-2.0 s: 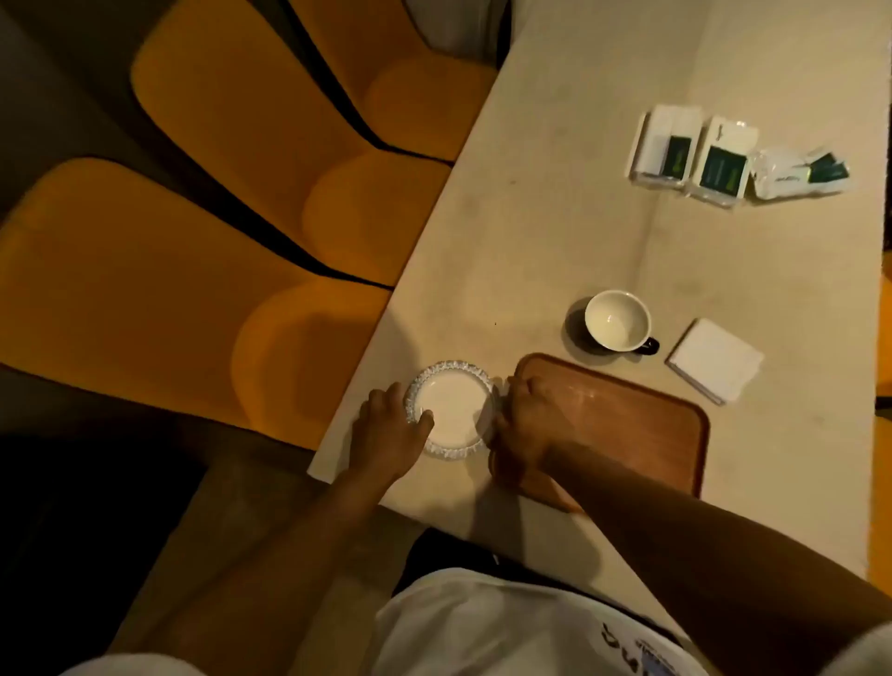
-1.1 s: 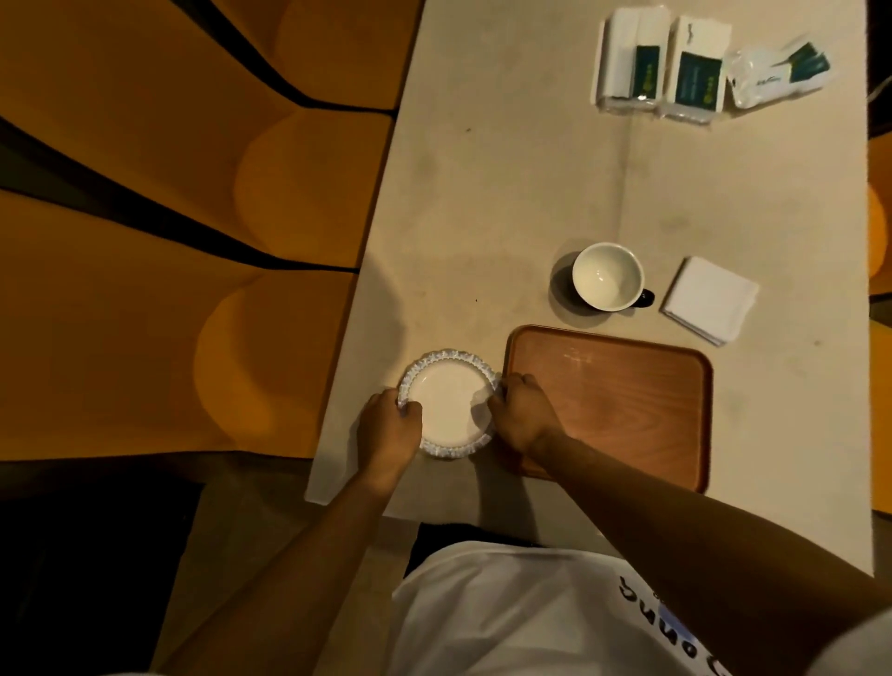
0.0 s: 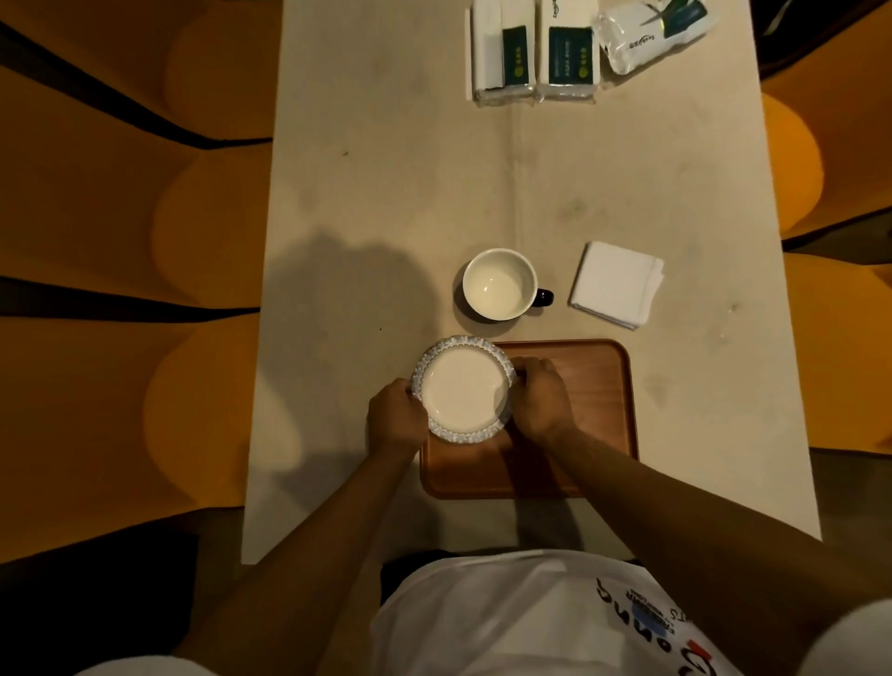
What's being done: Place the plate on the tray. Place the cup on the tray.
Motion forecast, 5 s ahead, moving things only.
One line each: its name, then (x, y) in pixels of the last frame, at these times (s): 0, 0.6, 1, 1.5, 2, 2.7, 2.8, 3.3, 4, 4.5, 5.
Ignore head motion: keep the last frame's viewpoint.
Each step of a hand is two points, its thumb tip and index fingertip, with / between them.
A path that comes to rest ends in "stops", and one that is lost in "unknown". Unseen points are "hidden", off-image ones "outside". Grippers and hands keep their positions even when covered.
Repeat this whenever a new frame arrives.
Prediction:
black cup with white interior: (499, 284) (499, 284) (499, 284) (495, 290) (499, 291) (588, 359) (591, 362) (603, 365) (595, 369) stops
left hand: (408, 400)/(415, 396) (403, 400)/(412, 394) (409, 398)/(407, 387) (461, 295)/(462, 274) (464, 300)/(469, 276) (553, 354)/(553, 339) (558, 355)/(557, 341) (569, 360)/(564, 348) (567, 358)/(562, 349) (573, 288)/(566, 290) (601, 282)/(596, 289)
right hand: (515, 385)/(509, 377) (516, 378)/(503, 372) (520, 376)/(517, 367) (531, 303)/(535, 285) (522, 314)/(512, 298) (633, 377)/(621, 346) (638, 377)/(625, 347) (647, 377)/(633, 352) (638, 378)/(621, 351) (669, 322)/(655, 328) (643, 301)/(638, 319)

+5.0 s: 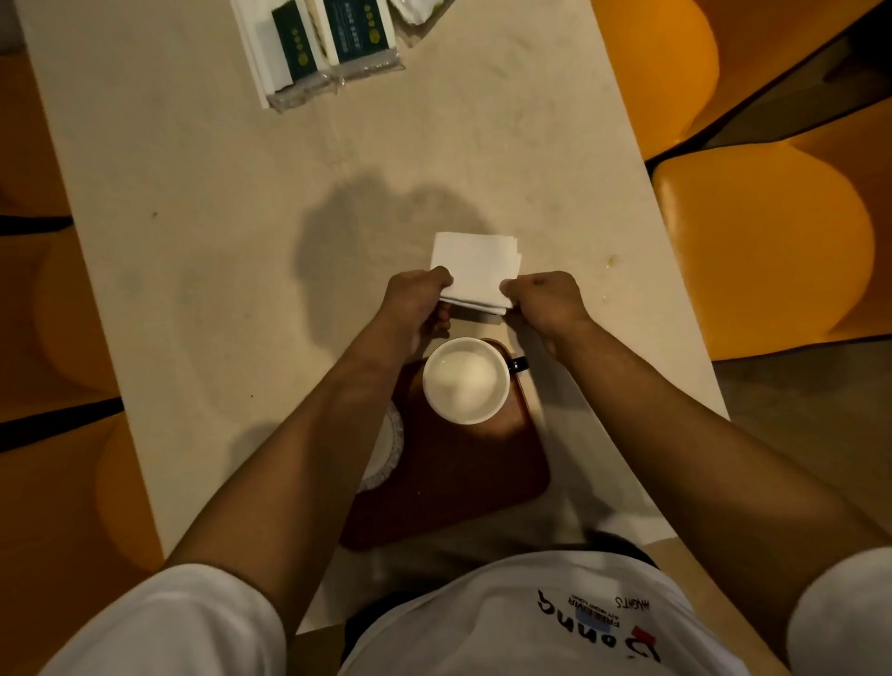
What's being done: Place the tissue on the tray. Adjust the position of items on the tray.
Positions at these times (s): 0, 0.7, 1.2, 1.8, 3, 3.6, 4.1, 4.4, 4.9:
white plate with patterned rim: (379, 449) (379, 449) (379, 449) (379, 449) (379, 449) (354, 435) (358, 442) (364, 467) (370, 485)
folded white tissue: (475, 270) (449, 347) (466, 492) (485, 464) stops
left hand: (451, 285)/(451, 293) (423, 407)/(434, 374) (436, 528)/(431, 494) (455, 498)/(448, 473) (345, 521)/(342, 507) (301, 471)/(297, 447) (305, 479)/(304, 454) (314, 498)/(310, 476) (317, 520)/(314, 496)
right hand: (504, 291)/(511, 307) (495, 378)/(481, 368) (503, 509)/(497, 494) (529, 466)/(519, 454) (415, 484)/(424, 506) (396, 425)/(403, 412) (399, 439)/(403, 424) (399, 466)/(399, 458) (406, 489)/(414, 467)

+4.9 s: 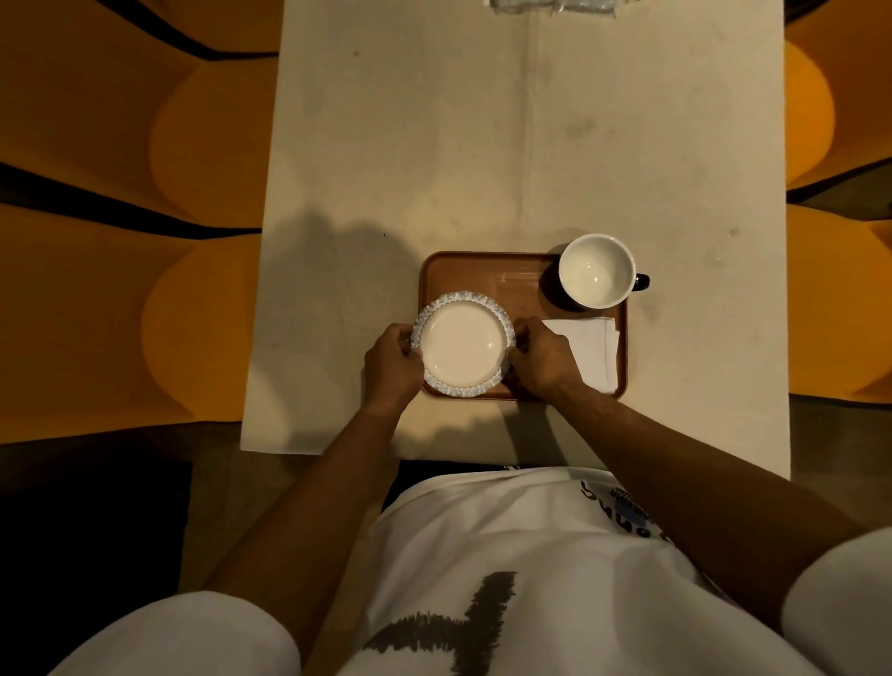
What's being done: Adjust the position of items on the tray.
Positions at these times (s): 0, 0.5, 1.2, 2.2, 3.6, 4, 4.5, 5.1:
black cup with white interior: (596, 272) (596, 272) (596, 272) (596, 273) (525, 273) stops
left hand: (414, 351)/(414, 334) (415, 362)/(416, 343) (405, 354)/(395, 339) (566, 261)/(573, 242) (488, 270)/(493, 248) (476, 266)/(469, 251) (550, 371)/(573, 351) (558, 374)/(584, 336)
right hand: (507, 348)/(514, 337) (509, 356)/(516, 347) (512, 349)/(518, 346) (634, 280)/(632, 253) (560, 274)/(555, 249) (617, 280)/(614, 272) (606, 366)/(612, 358) (600, 390)/(613, 357)

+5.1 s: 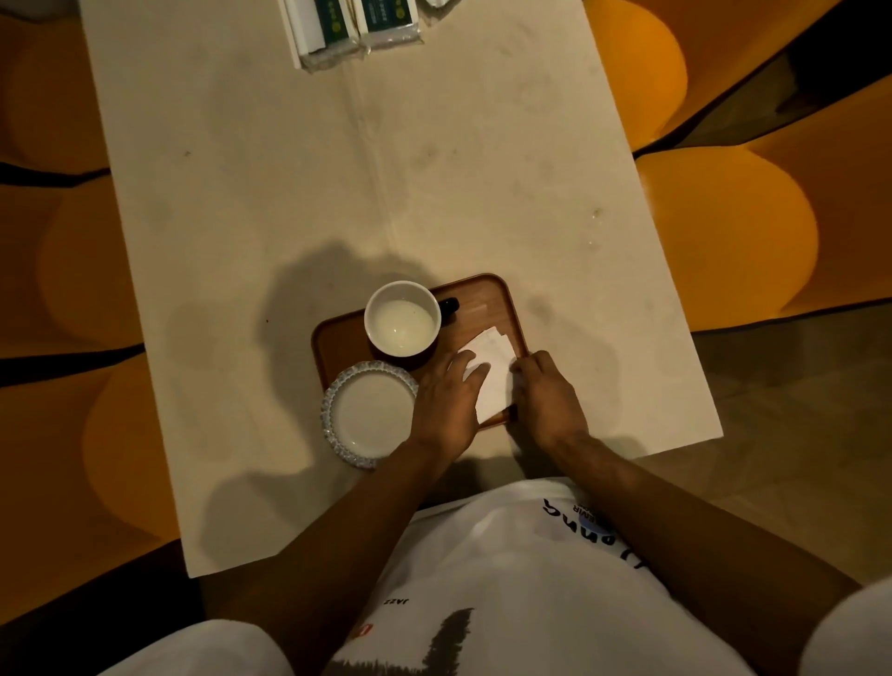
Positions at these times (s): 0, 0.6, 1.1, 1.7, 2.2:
left hand: (469, 405)/(482, 360) (467, 400)/(465, 361) (469, 403)/(465, 365) (471, 407)/(465, 364) (470, 404)/(456, 364)
right hand: (512, 408)/(516, 372) (493, 400)/(497, 349) (494, 404)/(497, 345) (495, 411)/(498, 349) (491, 416)/(495, 355)

